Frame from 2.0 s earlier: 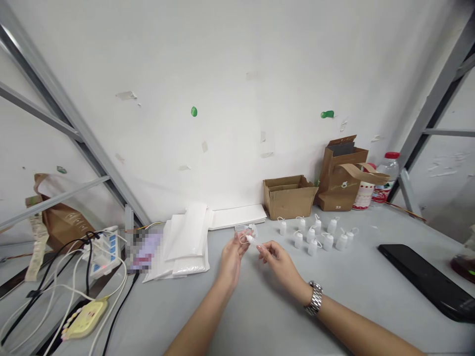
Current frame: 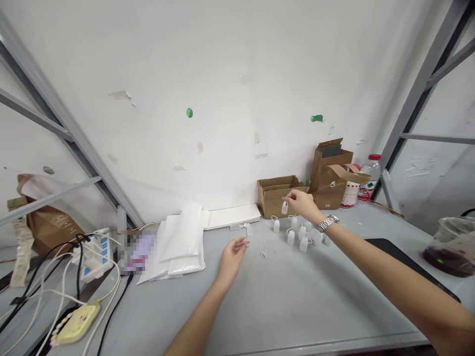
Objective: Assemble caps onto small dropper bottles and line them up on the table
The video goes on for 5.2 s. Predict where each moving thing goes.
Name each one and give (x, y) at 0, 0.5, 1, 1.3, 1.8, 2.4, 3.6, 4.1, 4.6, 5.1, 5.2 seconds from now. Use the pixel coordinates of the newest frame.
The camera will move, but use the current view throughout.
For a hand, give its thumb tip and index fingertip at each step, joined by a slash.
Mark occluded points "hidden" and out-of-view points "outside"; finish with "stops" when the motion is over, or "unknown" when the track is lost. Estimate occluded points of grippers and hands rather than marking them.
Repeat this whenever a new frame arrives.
small translucent dropper bottle with tethered cap: (285, 207) (283, 219) stops
small translucent dropper bottle: (249, 231) (249, 231) (249, 231) (249, 231) (254, 235) (257, 241) (247, 250) (249, 248) stops
thin white cap tether: (263, 255) (263, 255) (263, 255) (260, 254) (256, 251) (250, 250) (240, 240) (240, 232) (244, 234) (241, 233) (237, 236)
left hand: (249, 244)/(246, 239) (247, 243)/(245, 238) (250, 247)/(250, 239) (268, 271)/(274, 261) (256, 262)/(255, 258) (246, 250)/(249, 252) (241, 239)/(241, 240) (244, 239)/(248, 242) (247, 240)/(251, 239) stops
right hand: (285, 197)/(288, 203) (283, 208)/(285, 214) (279, 202)/(279, 202) (254, 224)/(252, 224) (258, 237)/(255, 230) (257, 236)/(255, 239) (245, 257)/(245, 257) (246, 252)/(247, 253) (253, 251)/(252, 251) (248, 250)/(250, 252) (248, 249)/(249, 254)

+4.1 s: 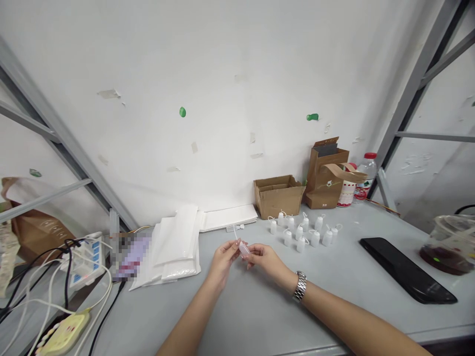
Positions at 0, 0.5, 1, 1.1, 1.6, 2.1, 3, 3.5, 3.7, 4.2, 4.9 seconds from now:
thin white cap tether: (235, 234) (240, 236) (236, 236) (232, 238) (230, 240) (228, 245) (232, 239) (231, 238) (231, 238) (229, 241) (227, 239)
left hand: (239, 241)/(244, 244) (242, 243)/(247, 241) (241, 244)/(246, 242) (242, 245)/(245, 243) (237, 238)/(245, 236) (241, 242)/(246, 239) (240, 243)/(245, 239) (238, 240)/(244, 237) (238, 240)/(244, 238) (239, 242)/(243, 240) (237, 241)/(240, 234)

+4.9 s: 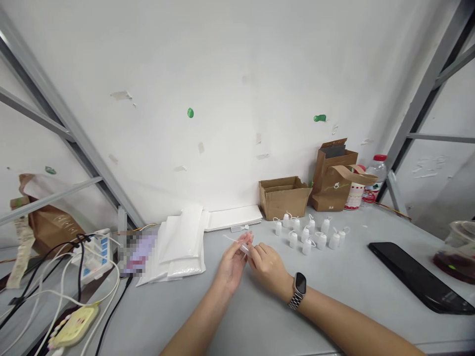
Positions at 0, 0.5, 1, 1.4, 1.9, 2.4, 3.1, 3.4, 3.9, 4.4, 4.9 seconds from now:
thin white cap tether: (232, 239) (235, 236) (235, 235) (237, 236) (239, 240) (237, 235) (240, 233) (240, 236) (237, 239) (237, 243) (238, 242)
left hand: (242, 242)/(245, 235) (242, 240)/(246, 235) (243, 242)/(246, 233) (242, 239)/(247, 235) (242, 242)/(246, 234) (241, 239)/(244, 235) (244, 239)/(249, 239) (245, 240)/(253, 240) (245, 241)/(250, 239) (247, 241)/(253, 242) (245, 240)/(253, 234)
right hand: (251, 253)/(248, 254) (252, 252)/(252, 256) (253, 251)/(251, 253) (252, 251)/(252, 255) (253, 253)/(250, 255) (250, 253)/(251, 260) (249, 252)/(248, 264) (251, 251)/(248, 265) (249, 254)/(249, 253) (250, 248)/(253, 261) (252, 247)/(250, 257)

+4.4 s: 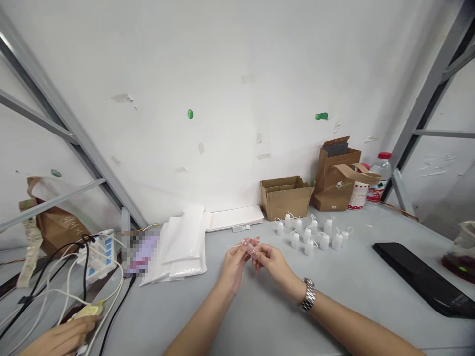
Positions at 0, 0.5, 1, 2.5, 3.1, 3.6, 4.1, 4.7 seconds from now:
thin white cap tether: (237, 244) (239, 243) (241, 242) (242, 237) stops

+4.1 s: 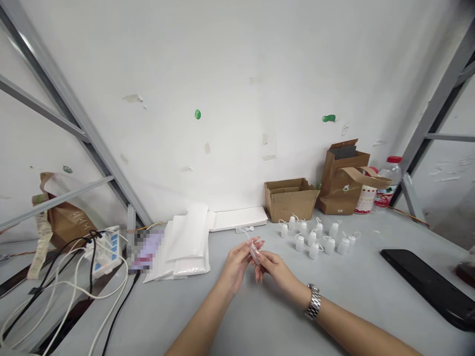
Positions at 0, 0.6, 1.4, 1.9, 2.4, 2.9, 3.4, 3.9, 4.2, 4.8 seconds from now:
small translucent dropper bottle: (255, 253) (257, 252) (255, 253) (263, 239) (263, 237) (264, 237) (265, 236) (256, 244) (254, 245) (256, 249)
thin white cap tether: (247, 235) (246, 237) (249, 235) (261, 228) (262, 228) (263, 227) (262, 227) (248, 232) (247, 235) (252, 236)
tiny white bottle cap: (252, 228) (252, 228) (252, 228) (252, 228) (252, 229) (250, 230) (247, 231) (248, 238) (249, 239) (251, 240)
left hand: (252, 242)/(258, 238) (252, 242)/(260, 239) (251, 241)/(261, 241) (248, 233)/(251, 227) (249, 230)/(252, 228) (252, 231)/(252, 231) (247, 228)/(249, 230) (249, 238)/(250, 235) (248, 237)/(249, 235) (251, 239)/(253, 235)
right hand: (257, 252)/(255, 265) (256, 250)/(257, 264) (259, 249)/(255, 265) (266, 239)/(261, 251) (266, 238)/(262, 250) (267, 236)/(263, 248) (266, 238)/(263, 244) (261, 245)/(258, 254) (256, 249)/(258, 256) (260, 245)/(255, 258)

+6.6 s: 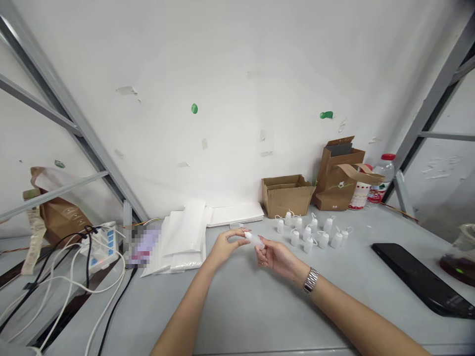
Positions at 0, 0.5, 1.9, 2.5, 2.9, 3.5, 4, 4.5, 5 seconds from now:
small translucent dropper bottle: (256, 240) (254, 239) (251, 240) (250, 241) (250, 241) (250, 242) (224, 232) stops
tiny white bottle cap: (248, 235) (248, 233) (244, 235) (244, 236) (244, 236) (245, 238) (219, 229) hidden hidden
small translucent uncapped bottle: (235, 225) (235, 225) (235, 225) (235, 225) (235, 225) (235, 225) (235, 225) (260, 194) hidden
left hand: (249, 242)/(249, 236) (247, 239)/(248, 241) (238, 230)/(238, 228) (237, 230)/(237, 229) (239, 231)/(238, 229) (243, 233)/(243, 232) (220, 224)/(221, 222) (218, 224)/(219, 222) (216, 224)/(217, 223)
right hand: (258, 237)/(258, 244) (259, 237)/(259, 243) (258, 236)/(255, 250) (257, 238)/(254, 252) (257, 238)/(254, 252) (256, 240)/(256, 253) (241, 226)/(242, 222) (264, 196)/(264, 192) (249, 219)/(244, 214)

